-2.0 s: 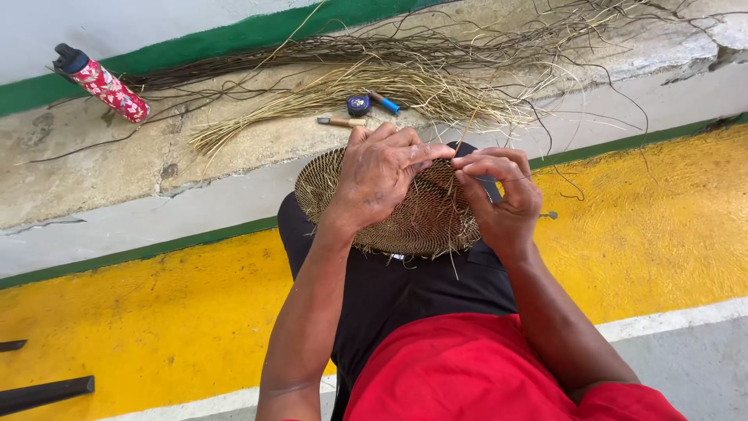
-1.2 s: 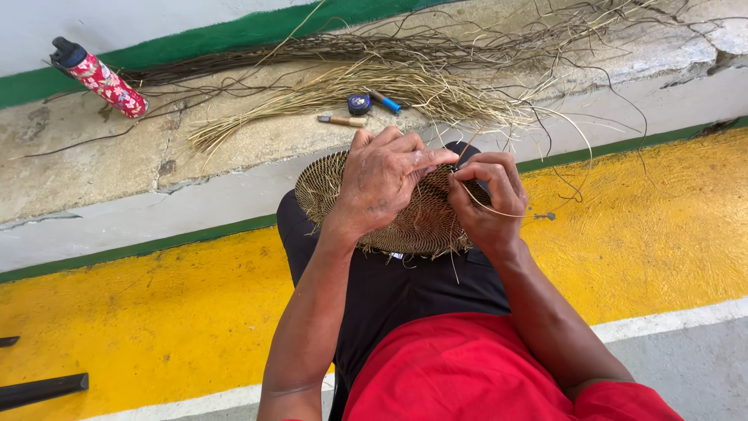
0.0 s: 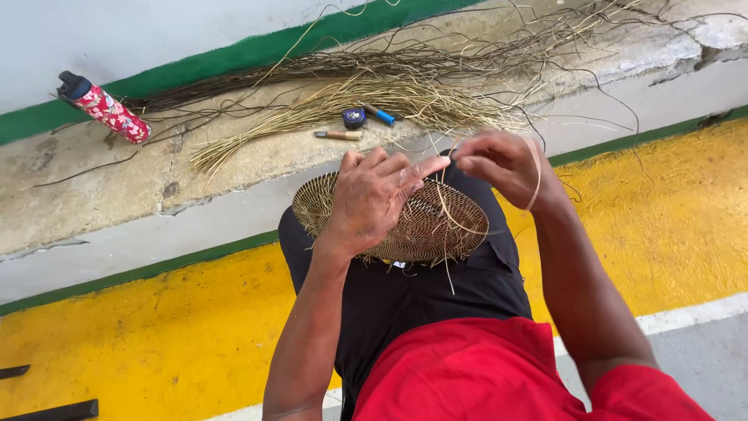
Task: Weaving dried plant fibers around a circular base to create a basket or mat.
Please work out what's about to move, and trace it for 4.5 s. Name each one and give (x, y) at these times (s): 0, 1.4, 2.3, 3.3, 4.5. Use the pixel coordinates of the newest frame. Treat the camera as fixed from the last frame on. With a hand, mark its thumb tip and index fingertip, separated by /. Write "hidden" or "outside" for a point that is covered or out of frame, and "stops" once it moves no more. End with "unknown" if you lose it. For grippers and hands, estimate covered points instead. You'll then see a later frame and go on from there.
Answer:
round woven fiber basket base: (393, 216) (392, 223) (414, 219) (401, 220) (415, 222)
long pale fiber strand: (514, 218) (498, 208) (449, 157) (454, 152) (516, 244)
left hand: (422, 185)/(446, 158) (428, 192)/(431, 183) (439, 195)/(446, 189) (429, 188)/(448, 172) (436, 195)/(455, 170)
right hand: (456, 173)/(455, 166) (445, 157)/(444, 158) (453, 53)/(448, 66) (461, 199)/(477, 188) (444, 185)/(437, 180)

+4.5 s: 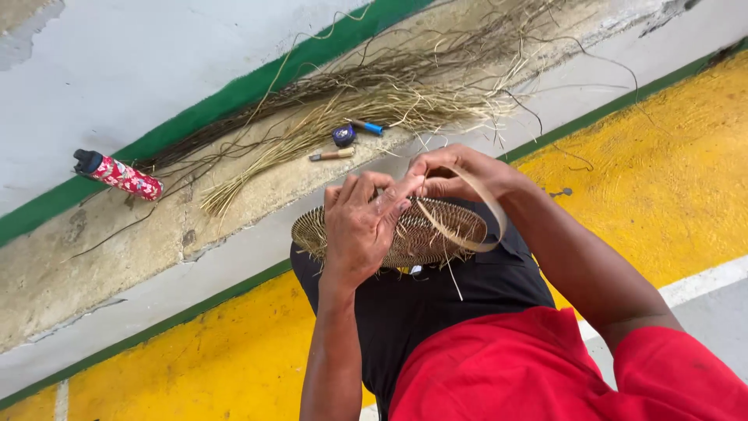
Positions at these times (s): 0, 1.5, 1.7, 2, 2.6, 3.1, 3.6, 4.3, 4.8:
long pale fiber strand: (500, 234) hidden hidden (427, 95) (432, 98) (419, 124) (422, 142) (506, 256) (473, 270)
left hand: (407, 203)/(419, 176) (406, 197)/(405, 182) (408, 195)/(410, 181) (402, 200)/(412, 179) (399, 198)/(415, 175) (402, 200)/(412, 177) (406, 202)/(415, 177) (398, 209)/(419, 181) (406, 213)/(421, 185)

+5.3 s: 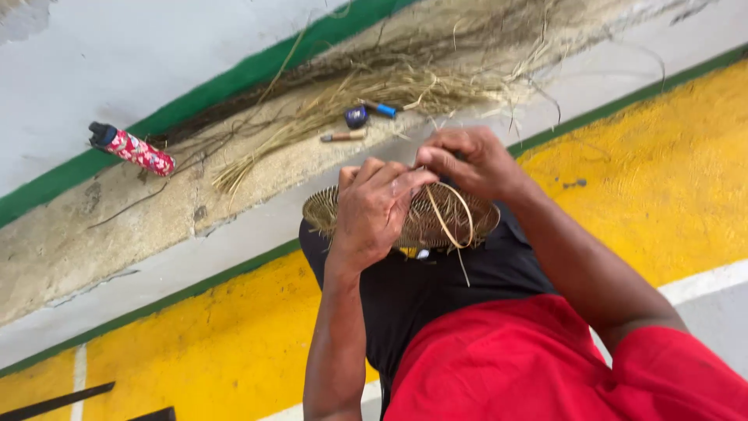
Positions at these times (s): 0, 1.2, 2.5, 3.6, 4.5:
long pale fiber strand: (465, 243) (441, 121) (495, 121) (471, 238) (409, 142)
left hand: (416, 194)/(435, 181) (414, 181)/(412, 161) (415, 190)/(427, 164) (414, 194)/(434, 178) (424, 190)/(441, 182)
right hand: (423, 154)/(421, 160) outside (432, 193)/(436, 186) (423, 157)/(430, 168) (390, 63)/(410, 88)

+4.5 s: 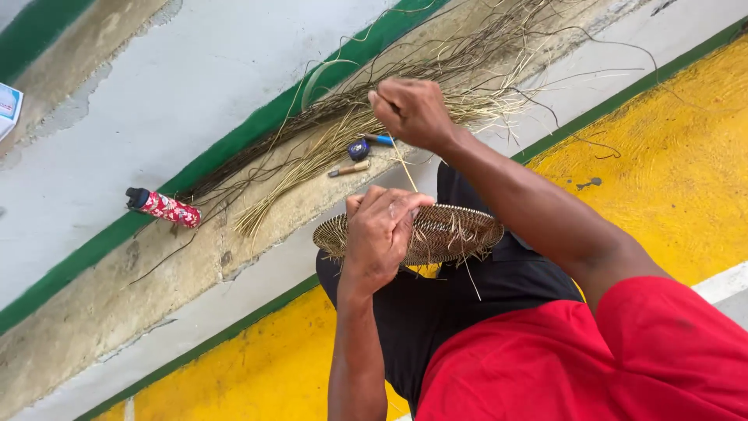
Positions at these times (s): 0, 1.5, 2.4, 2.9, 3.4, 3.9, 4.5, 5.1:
round woven fiber basket base: (409, 234) (398, 239) (397, 235) (394, 243) (396, 246) (395, 244) (403, 244) (402, 244)
long pale fiber strand: (403, 164) (438, 107) (461, 129) (524, 195) (507, 216) (500, 225) (459, 202) hidden
left hand: (414, 208)/(429, 198) (406, 209)/(413, 187) (412, 205)/(398, 196) (420, 218)/(413, 213) (424, 221)/(421, 213) (420, 219)/(416, 212) (425, 214)/(427, 205) (419, 212)/(424, 194)
right hand: (377, 96)/(398, 116) (422, 205)/(427, 193) (428, 211)/(428, 202) (452, 195)/(444, 193) (440, 172)/(435, 175) (434, 205)/(431, 202) (430, 152)/(424, 159) unknown

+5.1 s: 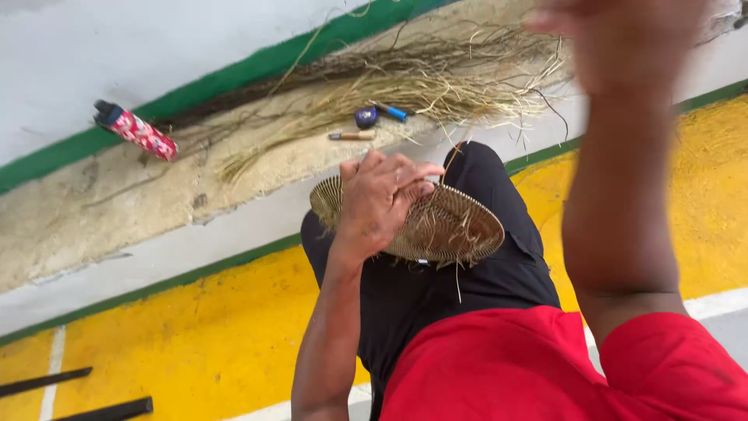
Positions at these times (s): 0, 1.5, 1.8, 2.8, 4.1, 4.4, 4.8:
round woven fiber basket base: (408, 219) (395, 218) (395, 222) (405, 224) (403, 216) (410, 222) (424, 228)
long pale fiber strand: hidden (536, 153) (520, 152) (486, 293) (468, 196) (477, 211) (432, 119)
left hand: (432, 188)/(441, 170) (427, 186)/(443, 170) (421, 188)/(441, 170) (434, 206)/(430, 195) (431, 195)/(428, 186) (441, 199)/(437, 192) (446, 202)/(446, 195)

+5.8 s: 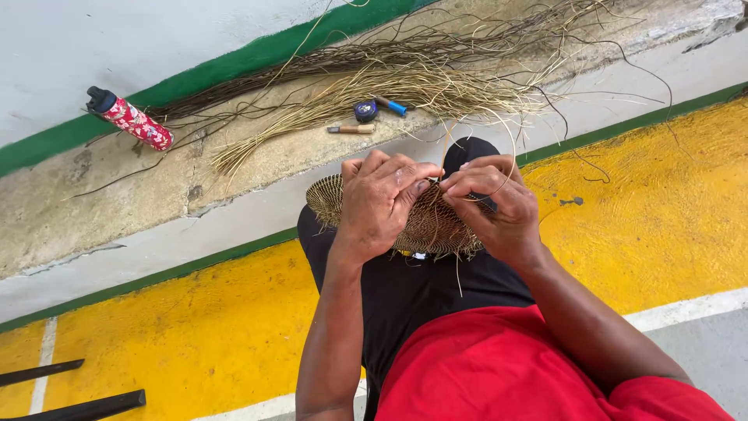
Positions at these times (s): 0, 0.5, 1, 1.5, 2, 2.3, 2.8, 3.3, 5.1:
long pale fiber strand: (503, 122) (506, 138) (509, 138) (474, 261) (415, 280) (453, 289) (436, 291) (456, 282) (433, 152)
left hand: (431, 185)/(440, 172) (430, 186)/(440, 173) (425, 185)/(440, 169) (419, 200)/(439, 182) (429, 205)/(430, 187) (432, 207)/(429, 198) (435, 214)/(430, 205) (433, 212)/(428, 201) (406, 193)/(416, 180)
right hand: (445, 200)/(453, 192) (441, 192)/(448, 187) (436, 191)/(445, 183) (457, 194)/(452, 187) (449, 198)/(444, 191) (447, 199)/(434, 192) (447, 205)/(444, 197) (447, 209)/(439, 201) (596, 37)/(562, 49)

